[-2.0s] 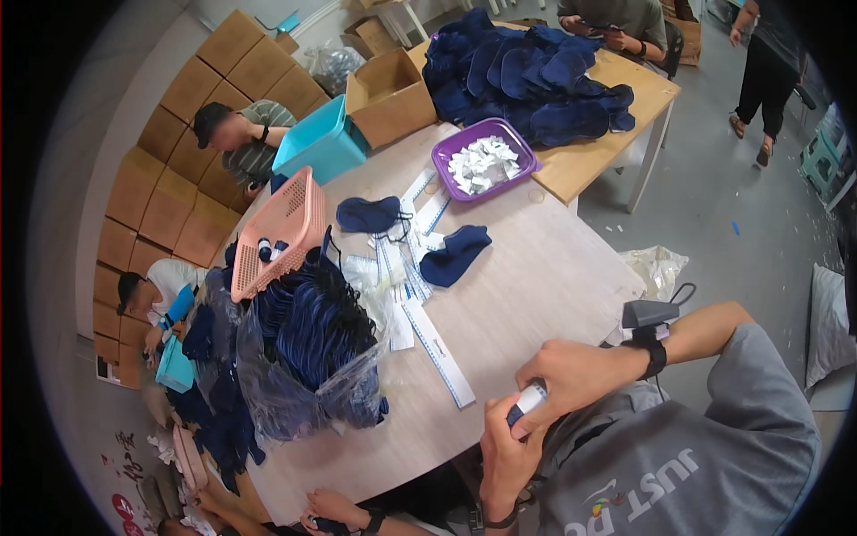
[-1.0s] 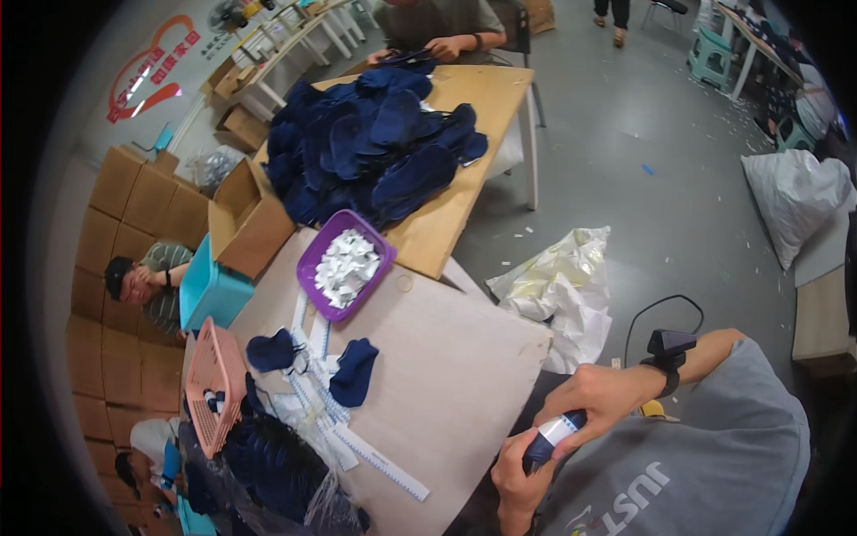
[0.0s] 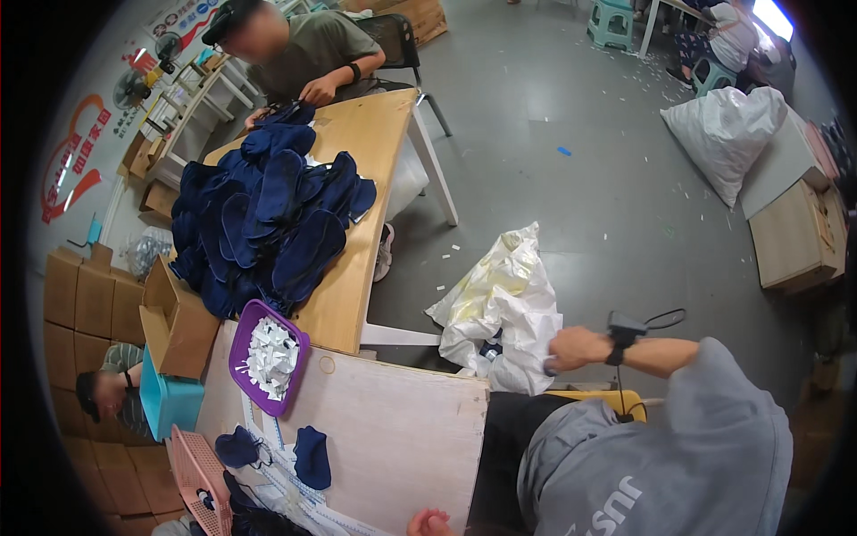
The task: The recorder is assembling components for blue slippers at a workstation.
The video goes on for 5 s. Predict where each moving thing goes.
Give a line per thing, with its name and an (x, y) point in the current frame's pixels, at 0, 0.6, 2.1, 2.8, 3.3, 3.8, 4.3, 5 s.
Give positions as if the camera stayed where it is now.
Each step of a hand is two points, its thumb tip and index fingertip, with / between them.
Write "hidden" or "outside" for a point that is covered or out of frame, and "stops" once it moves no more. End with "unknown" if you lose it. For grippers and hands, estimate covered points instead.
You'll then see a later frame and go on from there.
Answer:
navy fabric slipper: (312, 457) (312, 457) (397, 491) (374, 519) stops
left hand: (431, 518)/(421, 512) (431, 533)/(427, 528) (498, 486)/(453, 475) (447, 534)/(420, 532) outside (388, 533)/(378, 532) outside/(381, 535) outside
right hand: (540, 369)/(549, 358) (415, 328)/(401, 311) (385, 497)/(343, 480) (328, 495)/(309, 472) (211, 264)/(218, 263) (249, 314)/(247, 301) (241, 306)/(242, 297) (186, 268)/(183, 267)

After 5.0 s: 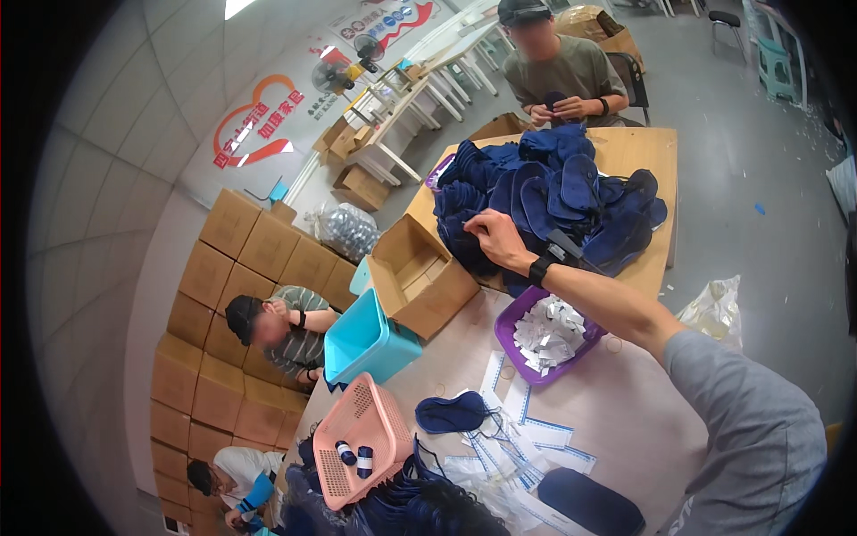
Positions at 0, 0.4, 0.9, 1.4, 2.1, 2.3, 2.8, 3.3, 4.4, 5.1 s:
navy fabric slipper: hidden (393, 390) (503, 458) (659, 444) (633, 471) (632, 469) (633, 469) (639, 473) (634, 463) (668, 452)
navy fabric slipper: hidden (417, 419) (498, 500) stops
navy fabric slipper: hidden (388, 369) (468, 452) stops
left hand: outside/(562, 535) outside outside (678, 492)/(660, 487) (650, 494)/(634, 494) (642, 495)/(630, 497) (663, 490)/(646, 499) (668, 501)/(654, 500) (671, 496)/(630, 494) (697, 486)/(698, 470)
right hand: (471, 229)/(465, 228) (478, 423)/(467, 431) (530, 468)/(493, 459) (675, 455)/(651, 435) (667, 482)/(632, 477) (663, 484)/(642, 476) (668, 488)/(650, 480) (683, 491)/(667, 492) (612, 476)/(587, 448) (633, 432)/(626, 414)

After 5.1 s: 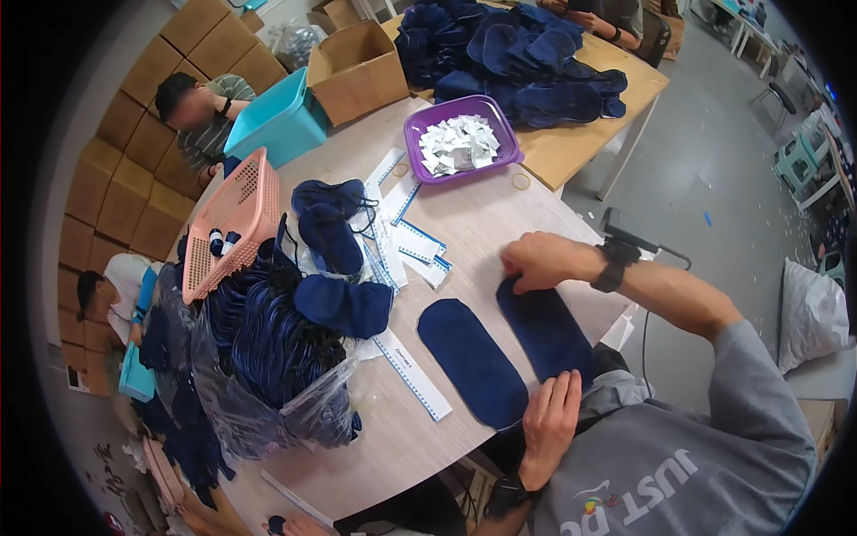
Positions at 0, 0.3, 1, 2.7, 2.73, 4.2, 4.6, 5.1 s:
navy fabric slipper: (473, 363) (473, 363) (462, 370) (483, 376) (484, 375) (546, 389) (516, 353) (508, 345)
navy fabric slipper: (546, 332) (502, 357) (473, 362) (483, 371) (484, 371) (544, 387) (513, 351) (505, 344)
left hand: (567, 392)/(574, 372) (529, 420)/(538, 405) (512, 427)/(515, 415) (487, 393)/(447, 369) (479, 382)/(436, 357) (540, 397)/(532, 387) (499, 368)/(491, 358) (526, 379)/(517, 362)
right hand: (514, 291)/(511, 269) (470, 309)/(465, 289) (432, 311)/(433, 303) (548, 299)/(542, 277) (548, 301)/(541, 278) (506, 368)/(522, 344) (476, 326)/(489, 306) (512, 354)/(508, 346)

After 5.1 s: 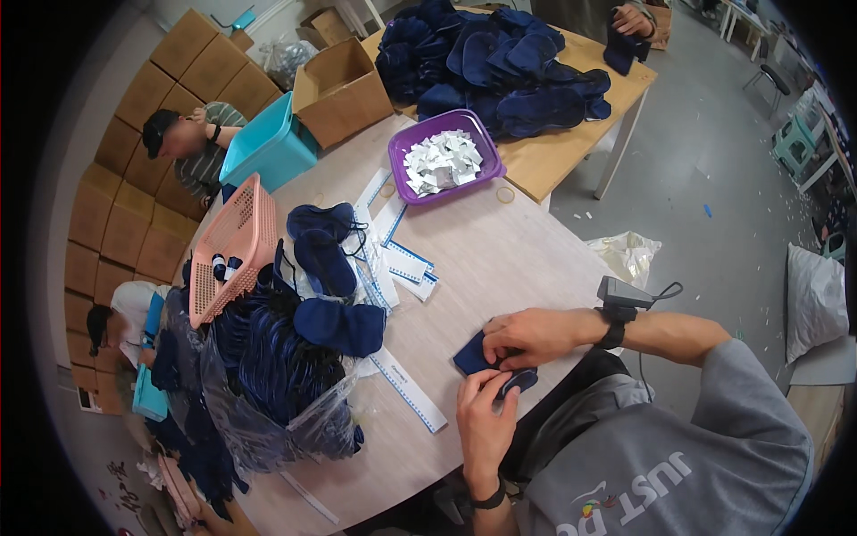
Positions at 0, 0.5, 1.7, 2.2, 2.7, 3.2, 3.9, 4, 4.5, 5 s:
navy fabric slipper: (493, 362) (495, 364) (489, 372) (518, 379) (527, 412) (484, 329) (491, 327) stops
navy fabric slipper: (493, 359) (495, 361) (489, 369) (518, 376) (525, 409) (484, 325) (490, 324) stops
navy eye mask with black straps: hidden hidden hidden hidden hidden hidden (296, 375) (291, 372) (242, 396) (218, 477)
navy eye mask with black straps: hidden hidden hidden hidden hidden hidden hidden hidden (279, 351) (293, 389)
left hand: (518, 391)/(509, 374) (519, 387)/(510, 376) (529, 416)/(522, 382) (460, 422)/(435, 410) (520, 423)/(453, 392) (449, 417)/(414, 406) (314, 385)/(297, 384) (308, 384)/(290, 382) (250, 431)/(253, 436) (253, 510)/(245, 500)
right hand: (503, 367)/(500, 359) (494, 355)/(490, 354) (487, 366)/(486, 350) (549, 411)/(527, 391) (556, 407)/(539, 386) (528, 367)/(506, 341) (560, 228)/(549, 217) (566, 239)/(556, 234) (542, 317)/(534, 309) (533, 358)/(524, 344)

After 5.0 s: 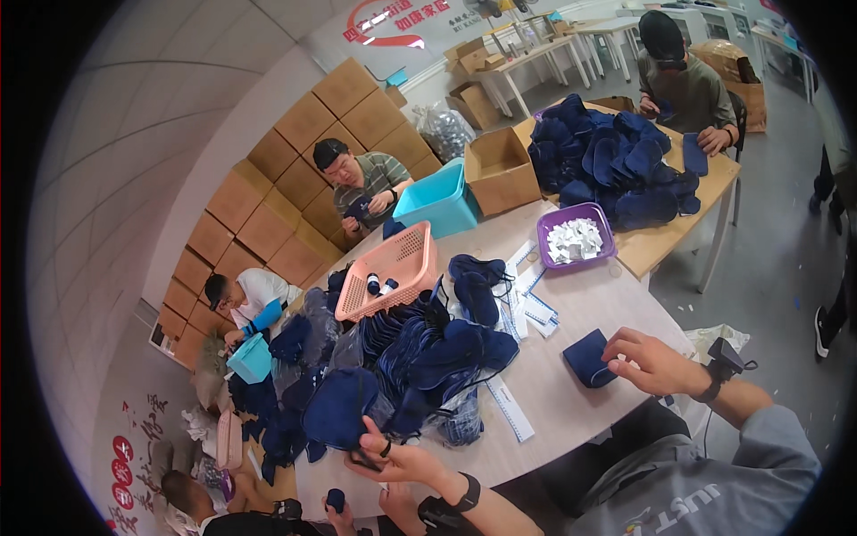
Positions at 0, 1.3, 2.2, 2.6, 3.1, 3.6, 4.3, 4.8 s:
navy eye mask with black straps: (340, 407) (407, 401) (458, 437) (506, 401) (562, 385) (570, 428) (564, 364) (570, 386)
navy eye mask with black straps: (414, 409) (471, 426) (507, 426) stops
navy eye mask with black straps: (446, 356) (473, 338) stops
left hand: (359, 437)/(347, 437) (415, 433)/(377, 402) (441, 450)/(418, 440) (496, 440)/(474, 431) (526, 444)/(488, 428) (557, 420)/(545, 413) (559, 443)/(526, 433) (569, 397)/(560, 401)
right hand: (611, 368)/(608, 364) (512, 477)/(501, 452) (511, 460)/(500, 442) (533, 404)/(527, 391) (588, 366)/(584, 362) (577, 404)/(572, 400) (576, 338)/(571, 339) (569, 368)/(580, 354)

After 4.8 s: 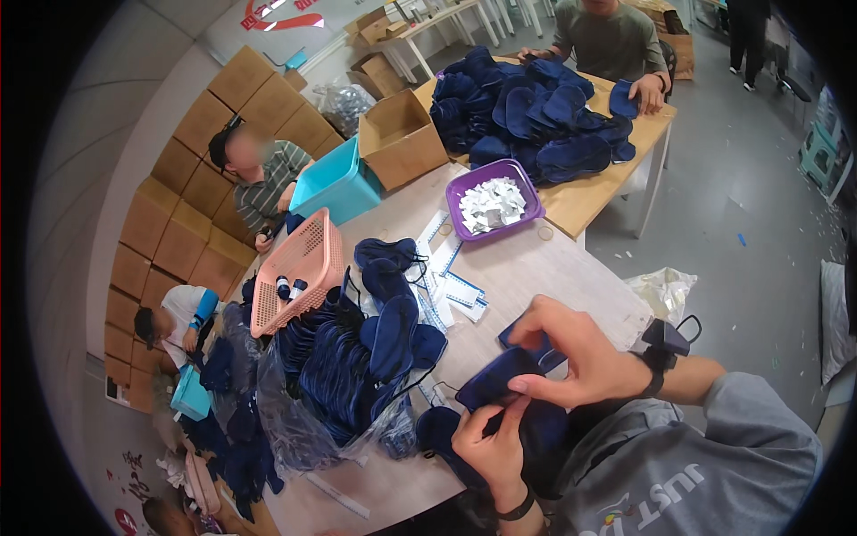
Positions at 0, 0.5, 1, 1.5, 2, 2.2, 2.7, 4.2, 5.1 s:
navy eye mask with black straps: (513, 391) (503, 382) (527, 390) (483, 378) (478, 379) (483, 376) (507, 382) (512, 390) (516, 391)
left hand: (515, 397)/(506, 402) (512, 391)/(501, 392) (547, 398)/(536, 399) (512, 390)/(503, 389) (506, 389)/(493, 404) (513, 389)/(497, 403) (527, 393)/(516, 403) (498, 415)/(490, 403) (511, 408)/(500, 400)
right hand: (507, 381)/(519, 358) (514, 397)/(527, 389) (493, 372)/(504, 360) (530, 413)/(531, 393) (524, 409)/(531, 398) (522, 408)/(530, 404) (627, 503)/(625, 502) (549, 391)/(533, 373) (560, 381)/(541, 361)

